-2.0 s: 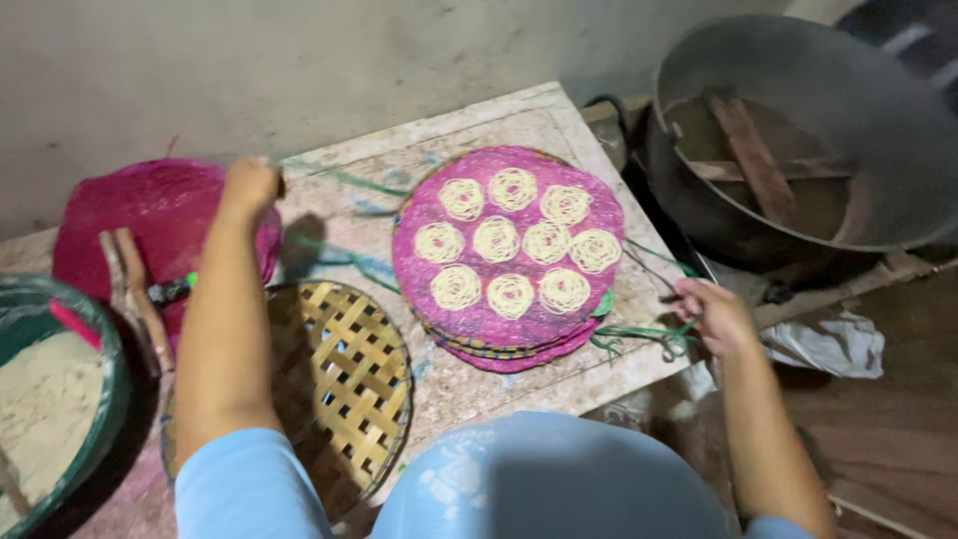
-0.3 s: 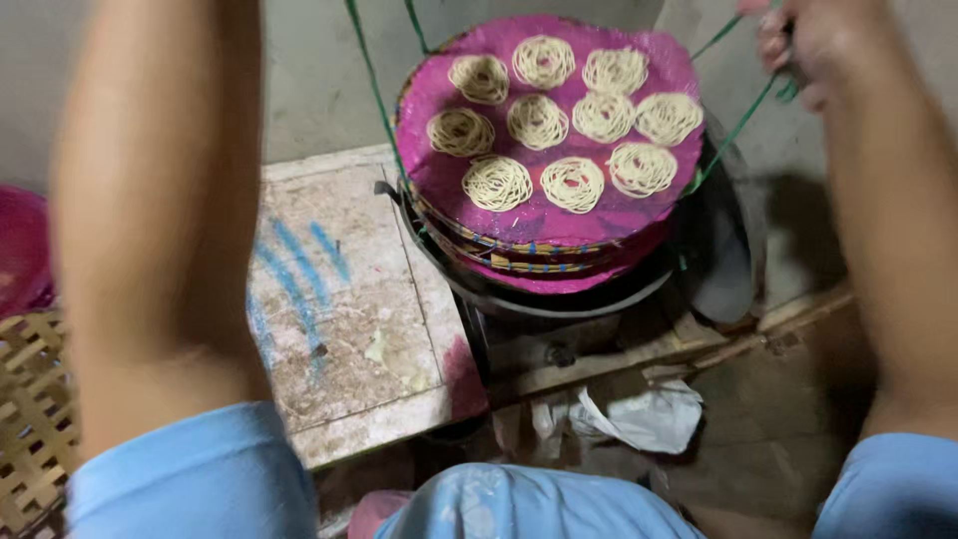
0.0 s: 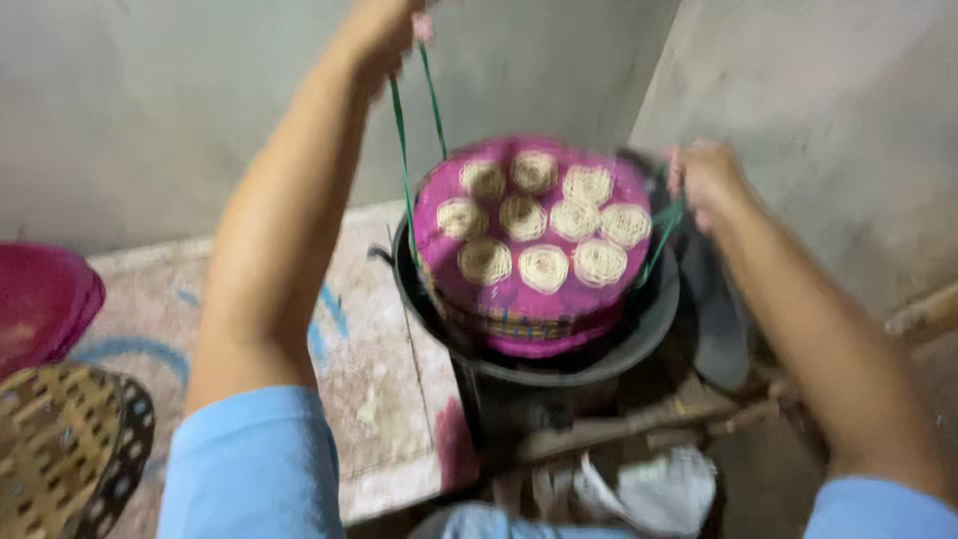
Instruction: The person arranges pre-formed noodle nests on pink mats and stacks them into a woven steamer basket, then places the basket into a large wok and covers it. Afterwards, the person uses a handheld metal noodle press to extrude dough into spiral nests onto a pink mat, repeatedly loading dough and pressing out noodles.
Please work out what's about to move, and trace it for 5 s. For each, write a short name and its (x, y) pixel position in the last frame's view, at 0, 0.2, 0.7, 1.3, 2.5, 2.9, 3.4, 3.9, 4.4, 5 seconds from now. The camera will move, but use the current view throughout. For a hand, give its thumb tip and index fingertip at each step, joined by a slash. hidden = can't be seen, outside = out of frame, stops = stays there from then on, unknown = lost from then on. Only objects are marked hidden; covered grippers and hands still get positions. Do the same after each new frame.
stack of woven steamer trays with noodle nests and green cord handles: (531, 240) (528, 262) (520, 271) (520, 271) hidden hidden hidden hidden hidden hidden
large metal wok lid with red handle: (713, 307) (713, 307) (713, 307) (694, 271) (546, 260) (533, 268) (529, 271) (424, 282) hidden hidden
left hand: outside/(438, 1) (456, 22)/(444, 54) (261, 170)/(223, 157) (272, 357)/(260, 338) (471, 348)/(437, 309) (458, 345)/(427, 310) (460, 340)/(426, 305) (293, 491)/(269, 463) outside outside
right hand: (674, 145)/(668, 161) (650, 182)/(656, 198) (750, 355)/(735, 338) (728, 210)/(721, 234) (535, 182)/(565, 174) (517, 194)/(549, 187) (525, 188)/(557, 185) (439, 367)/(447, 346) (76, 538)/(77, 524) (63, 436)/(63, 426)

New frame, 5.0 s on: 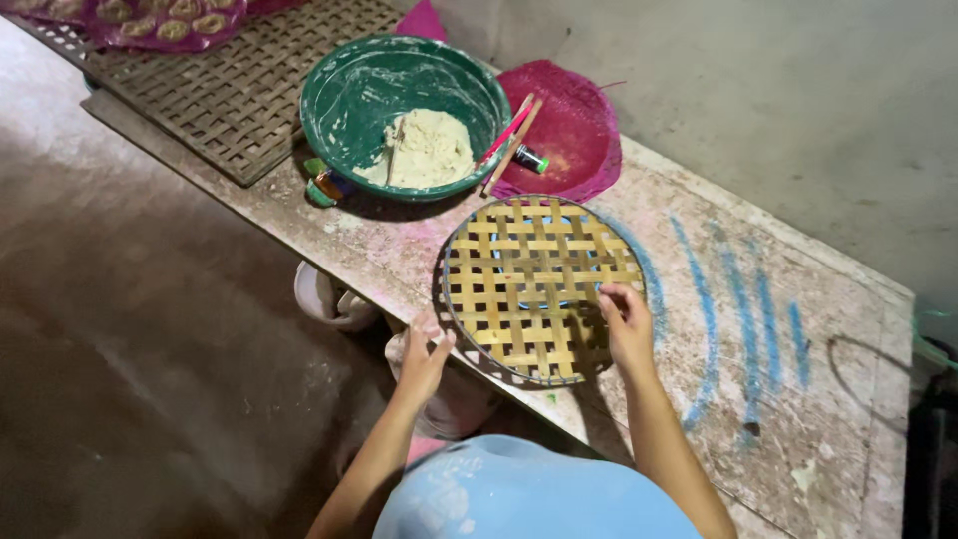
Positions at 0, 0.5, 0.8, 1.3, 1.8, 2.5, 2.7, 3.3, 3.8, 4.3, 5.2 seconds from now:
handheld lever noodle press: (512, 145) (523, 140) (533, 144) (676, 225) (675, 219) (675, 219) (675, 219) (680, 218) (640, 124) (402, 285) (359, 104)
round woven bamboo tray: (542, 289) (542, 289) (542, 289) (546, 289) (545, 283) (555, 320) (546, 307) (552, 309) (552, 285) stops
dark pink round mesh mat: (558, 130) (558, 130) (558, 130) (558, 130) (556, 134) (540, 238) (547, 265) stops
left hand: (450, 338)/(428, 312) (387, 284)/(393, 265) (383, 289)/(396, 275) (470, 290)/(473, 257) (464, 292)/(468, 253) (443, 257)/(456, 275) (451, 262)/(460, 273) (476, 301)/(478, 269) (462, 198)/(459, 140) (418, 270)/(446, 260) (348, 141)/(359, 129)
right hand: (602, 299)/(602, 290) (507, 149)/(504, 158) (520, 138)/(519, 151) (661, 226)/(707, 220) (605, 167)/(609, 175) (539, 336)/(532, 310) (538, 364)/(532, 339) (649, 229)/(709, 223) (634, 203)/(636, 206) (451, 261)/(468, 246) (439, 156)/(440, 135)

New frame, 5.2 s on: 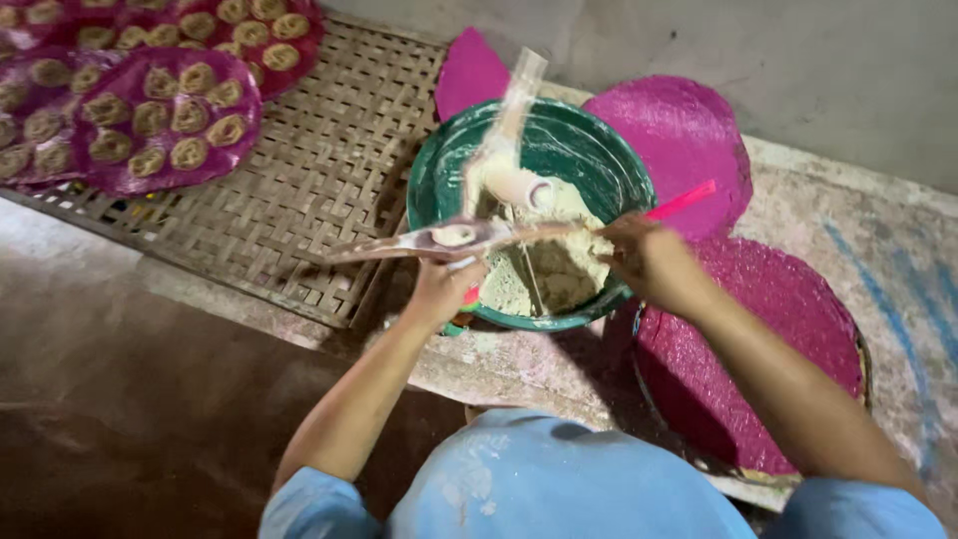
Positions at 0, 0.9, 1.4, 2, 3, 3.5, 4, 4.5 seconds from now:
handheld lever noodle press: (472, 210) (455, 222) (444, 204) (513, 224) (485, 174) (505, 243) (490, 229) (455, 184)
flat bamboo spatula stick: (528, 277) (534, 280) (538, 282) (537, 236) (525, 232) (531, 247) (516, 240) (499, 239)
left hand: (481, 264)/(485, 242) (483, 238)/(475, 222) (468, 220)/(446, 195) (537, 245)/(539, 203) (500, 199)/(480, 138) (530, 276)/(526, 228) (505, 252)/(501, 195) (466, 215)/(423, 154)
right hand: (604, 261)/(597, 234) (531, 268)/(532, 270) (575, 308)/(568, 300) (577, 244)/(563, 238) (557, 265)/(549, 231) (560, 266)/(553, 254) (557, 256)/(546, 239) (535, 269)/(524, 238)

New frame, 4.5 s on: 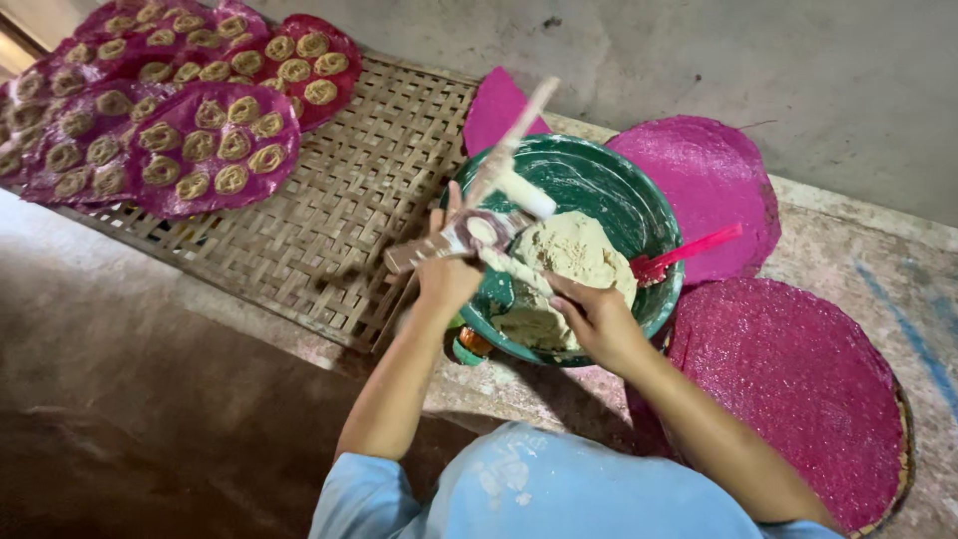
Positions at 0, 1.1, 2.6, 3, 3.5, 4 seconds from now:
handheld lever noodle press: (481, 217) (837, 472) (790, 446) (781, 420) (817, 416) (835, 430)
flat bamboo spatula stick: (524, 274) (559, 279) stops
left hand: (490, 248)/(452, 189) (825, 506)/(851, 462) (695, 326)/(712, 342) (702, 328)/(738, 356) (657, 433)/(685, 414) (680, 405)/(654, 357)
right hand: (558, 304)/(548, 273) outside (849, 498)/(835, 538) (853, 480)/(846, 516) (885, 480)/(846, 500) (920, 506)/(863, 531)

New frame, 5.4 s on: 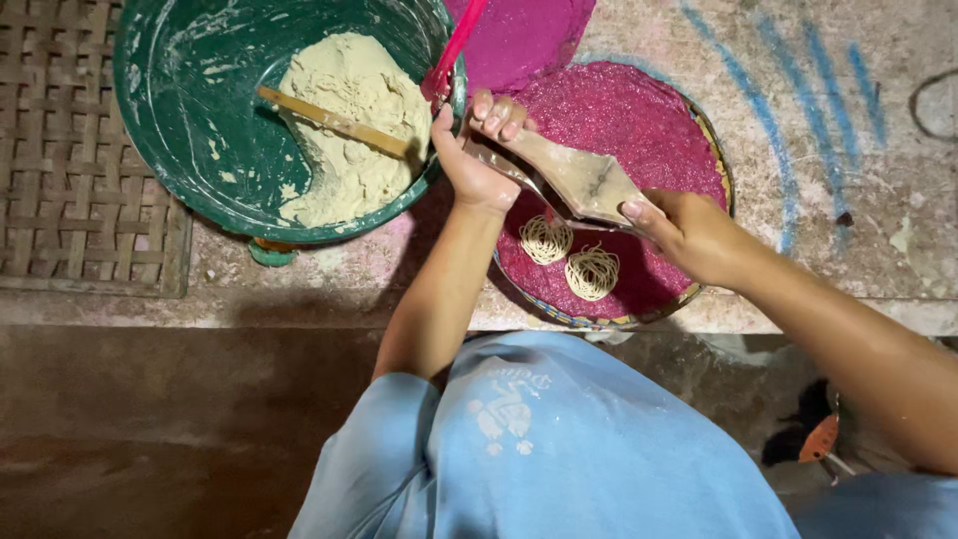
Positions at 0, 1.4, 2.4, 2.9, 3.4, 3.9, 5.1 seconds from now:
handheld lever noodle press: (576, 183) (542, 146) (565, 103) (599, 69) (439, 278) (299, 223) (187, 113)
flat bamboo spatula stick: (334, 123) (334, 123) (334, 123) (334, 123) (334, 123) (334, 123) (373, 158)
left hand: (444, 100)/(478, 120) (421, 71)/(458, 98) (499, 89)/(543, 127) (502, 182)/(523, 129) (509, 234)/(538, 204) (235, 200)/(248, 179) (233, 123)/(186, 96)
right hand: (628, 205)/(639, 211) (602, 150)/(618, 191) (632, 117)/(633, 146) (655, 107)/(646, 142) (587, 317)/(607, 181) (463, 244)/(483, 206) (421, 171)/(430, 173)

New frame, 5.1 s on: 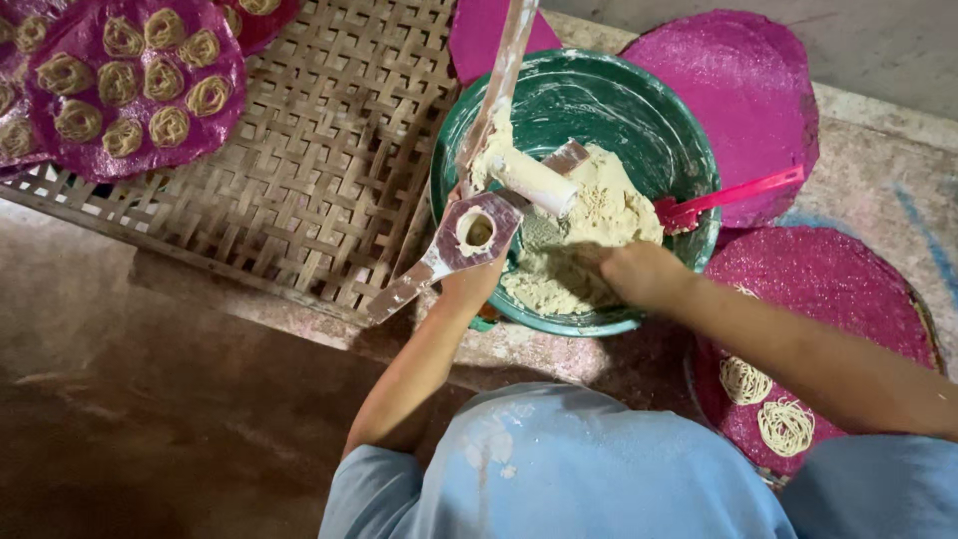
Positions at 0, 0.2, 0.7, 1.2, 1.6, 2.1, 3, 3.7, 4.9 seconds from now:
handheld lever noodle press: (482, 202) (483, 203) (529, 210) (548, 234) (545, 212) (519, 151) (691, 270) (824, 426) (905, 409)
round woven bamboo tray: (811, 356) (811, 356) (811, 356) (811, 356) (811, 356) (811, 356) (811, 356) (811, 356) (790, 356)
dark pink round mesh mat: (810, 349) (810, 349) (810, 349) (810, 349) (810, 349) (810, 349) (810, 349) (810, 349) (786, 357)
flat bamboo spatula stick: (566, 252) (593, 278) (655, 288) (586, 266) (572, 243) (563, 227) (520, 237) stops
left hand: (514, 218)/(487, 190) (518, 218)/(500, 199) (541, 225)/(536, 182) (563, 268)/(558, 220) (565, 252)/(563, 183) (542, 188)/(524, 110) (626, 317)/(638, 310) (763, 427)/(789, 406) (711, 411)/(680, 352)
right hand: (616, 278)/(621, 282) (632, 309)/(639, 308) (692, 303)/(657, 278) (650, 291)/(624, 263) (623, 266)/(611, 245) (607, 268)/(604, 228) (833, 260)/(742, 157) outside (935, 527)/(852, 448)

